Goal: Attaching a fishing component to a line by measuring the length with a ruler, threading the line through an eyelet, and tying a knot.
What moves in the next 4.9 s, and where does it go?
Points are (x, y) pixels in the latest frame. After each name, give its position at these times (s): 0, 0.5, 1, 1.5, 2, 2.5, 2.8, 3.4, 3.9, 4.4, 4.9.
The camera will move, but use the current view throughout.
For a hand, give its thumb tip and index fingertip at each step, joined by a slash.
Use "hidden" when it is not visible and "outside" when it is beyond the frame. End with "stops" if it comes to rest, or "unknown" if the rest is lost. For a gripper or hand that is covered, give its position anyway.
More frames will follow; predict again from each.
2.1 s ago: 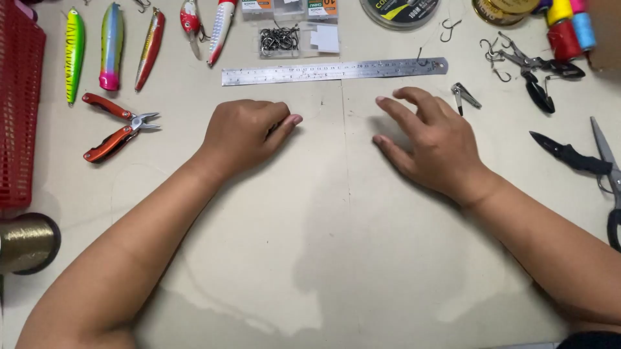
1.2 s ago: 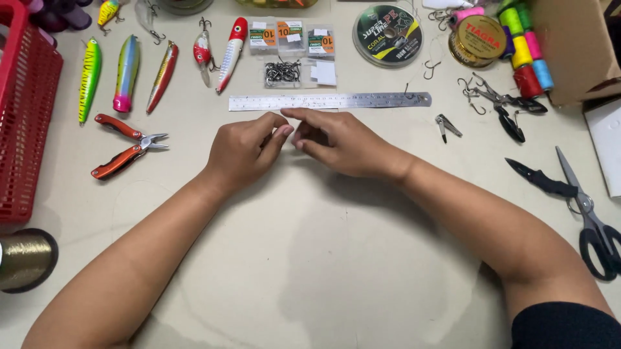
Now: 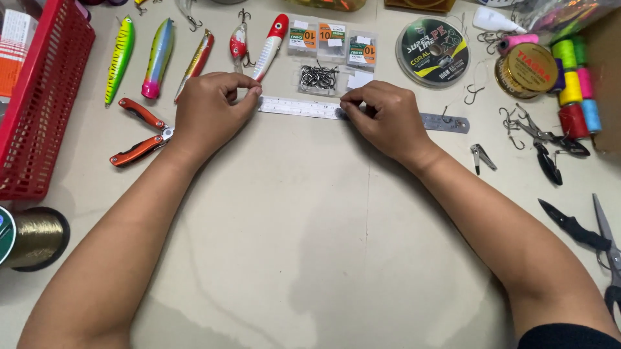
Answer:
thin clear fishing line: (301, 100) (299, 103) (299, 104) (301, 102) (301, 103) (307, 102) (304, 103) (303, 104) (308, 96) (415, 107) (390, 103)
left hand: (252, 90)/(254, 85) (253, 101)/(255, 97) (253, 101)/(255, 99) (253, 101)/(254, 100) (253, 99)/(255, 97) (258, 99)/(258, 94) (254, 99)/(256, 98) (252, 97)/(255, 95) (305, 94)/(307, 99) (414, 111)/(424, 110) (392, 106)/(389, 108)
right hand: (348, 102)/(344, 98) (347, 104)/(344, 101) (345, 105)/(342, 104) (349, 106)/(344, 104) (349, 107)/(346, 105) (357, 102)/(354, 100) (353, 106)/(349, 106) (351, 108)/(349, 105) (405, 99)/(396, 73) (439, 103)/(386, 59) (411, 105)/(375, 108)

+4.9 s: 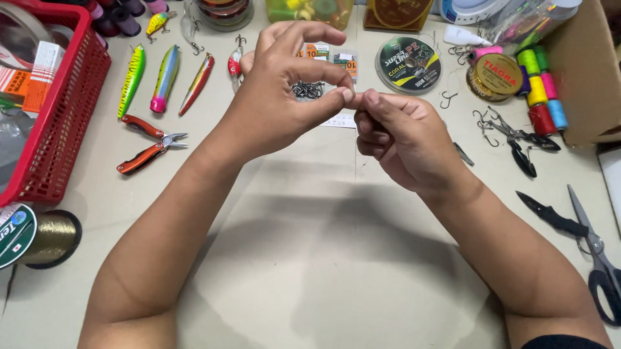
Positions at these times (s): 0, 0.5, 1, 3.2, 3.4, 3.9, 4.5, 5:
thin clear fishing line: (354, 94) (348, 106) (341, 128) (289, 225) (274, 245) (372, 92) (360, 121) (348, 120)
left hand: (354, 95)/(353, 98) (348, 98)/(349, 102) (317, 131)/(320, 123) (72, 231)/(42, 217) (231, 232)/(227, 197) (373, 90)/(390, 82) (361, 121)/(360, 124) (331, 120)/(332, 119)
right hand: (372, 95)/(345, 101) (357, 111)/(354, 117) (353, 125)/(348, 129) (496, 128)/(492, 121) (408, 129)/(401, 126) (379, 90)/(370, 87) (368, 109)/(358, 109) (362, 123)/(358, 116)

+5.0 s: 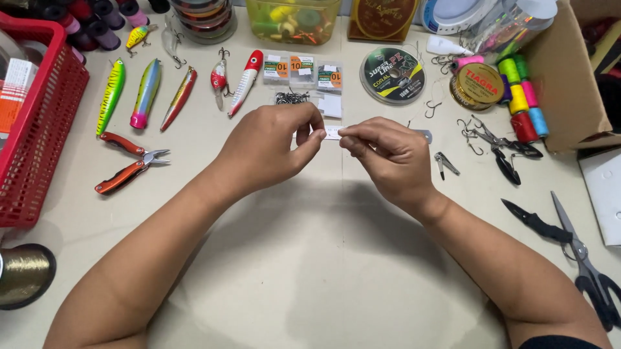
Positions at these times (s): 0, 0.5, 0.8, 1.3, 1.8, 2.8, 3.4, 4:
thin clear fishing line: (332, 135) (333, 140) (334, 146) (335, 140) (340, 134) (343, 139) (341, 147) (338, 147)
left hand: (315, 135)/(316, 133) (319, 141)/(319, 142) (328, 145)/(334, 128) (331, 141)/(338, 130) (332, 139)/(338, 133) (339, 134)/(343, 136) (339, 150)/(341, 148) (330, 152)/(332, 154)
right hand: (346, 137)/(342, 130) (340, 141)/(330, 138) (340, 148)/(333, 145) (344, 142)/(337, 136) (346, 135)/(345, 123) (363, 148)/(378, 105) (348, 147)/(342, 139) (346, 145)/(341, 142)

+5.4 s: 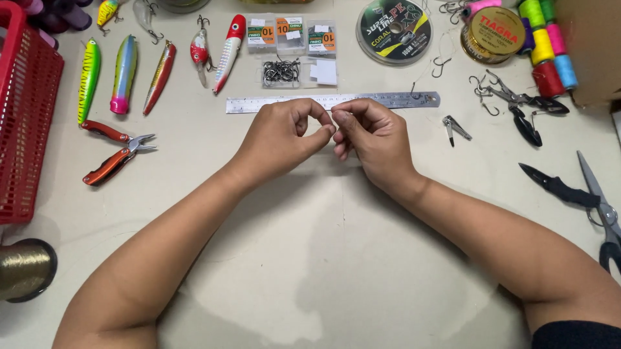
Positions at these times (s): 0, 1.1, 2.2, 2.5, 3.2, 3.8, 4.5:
thin clear fishing line: (333, 122) (335, 123) (332, 121) (333, 118) (331, 114) (335, 111) (330, 134)
left hand: (325, 129)/(325, 125) (324, 128)/(334, 129) (328, 125)/(326, 121) (323, 121)/(324, 119) (317, 113)/(318, 110) (323, 121)/(324, 118) (322, 135)/(329, 139)
right hand: (339, 113)/(333, 110) (342, 119)/(346, 109) (337, 115)/(337, 112) (339, 111)/(339, 109) (339, 107)/(338, 108) (338, 110)/(335, 105) (336, 134)/(336, 126)

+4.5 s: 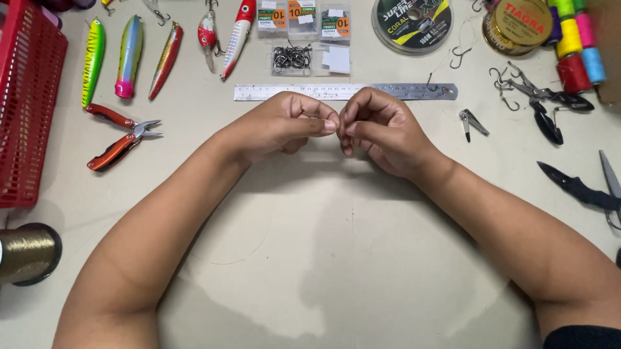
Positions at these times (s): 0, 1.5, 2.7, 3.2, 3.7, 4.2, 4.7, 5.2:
thin clear fishing line: (342, 127) (336, 117) (340, 118) (340, 112) (343, 122) (339, 120) (339, 123) (333, 135)
left hand: (333, 128)/(341, 132) (322, 125)/(326, 125) (326, 126)/(330, 125) (325, 116)/(328, 114) (332, 128)/(340, 126) (323, 120)/(322, 115) (330, 121)/(329, 115) (322, 122)/(327, 117)
right hand: (348, 127)/(348, 118) (349, 111)/(348, 113) (354, 110)/(352, 106) (354, 108)/(364, 83) (352, 117)/(354, 92) (352, 125)/(347, 121) (350, 129)/(350, 124) (337, 143)/(339, 144)

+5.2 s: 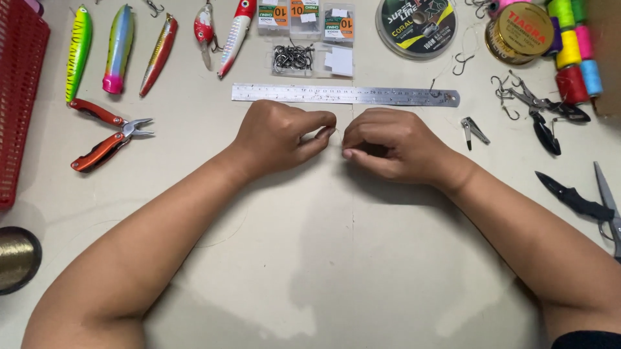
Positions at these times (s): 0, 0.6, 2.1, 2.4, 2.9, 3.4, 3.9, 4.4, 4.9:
thin clear fishing line: (338, 142) (341, 136) (340, 139) (343, 128) (349, 128) (352, 131) (350, 139) (350, 144) (344, 106)
left hand: (326, 127)/(331, 123) (325, 129)/(329, 125) (323, 112)/(323, 121) (322, 112)/(323, 118) (326, 112)/(320, 125) (330, 113)/(302, 140) (322, 111)/(296, 140) (322, 123)/(299, 148) (314, 90)/(297, 118)
right hand: (343, 151)/(344, 152) (356, 148)/(354, 148) (379, 100)/(374, 109) (365, 119)/(362, 130) (377, 112)/(377, 121) (382, 114)/(385, 124) (392, 107)/(397, 119) (392, 107)/(400, 119) (394, 96)/(397, 107)

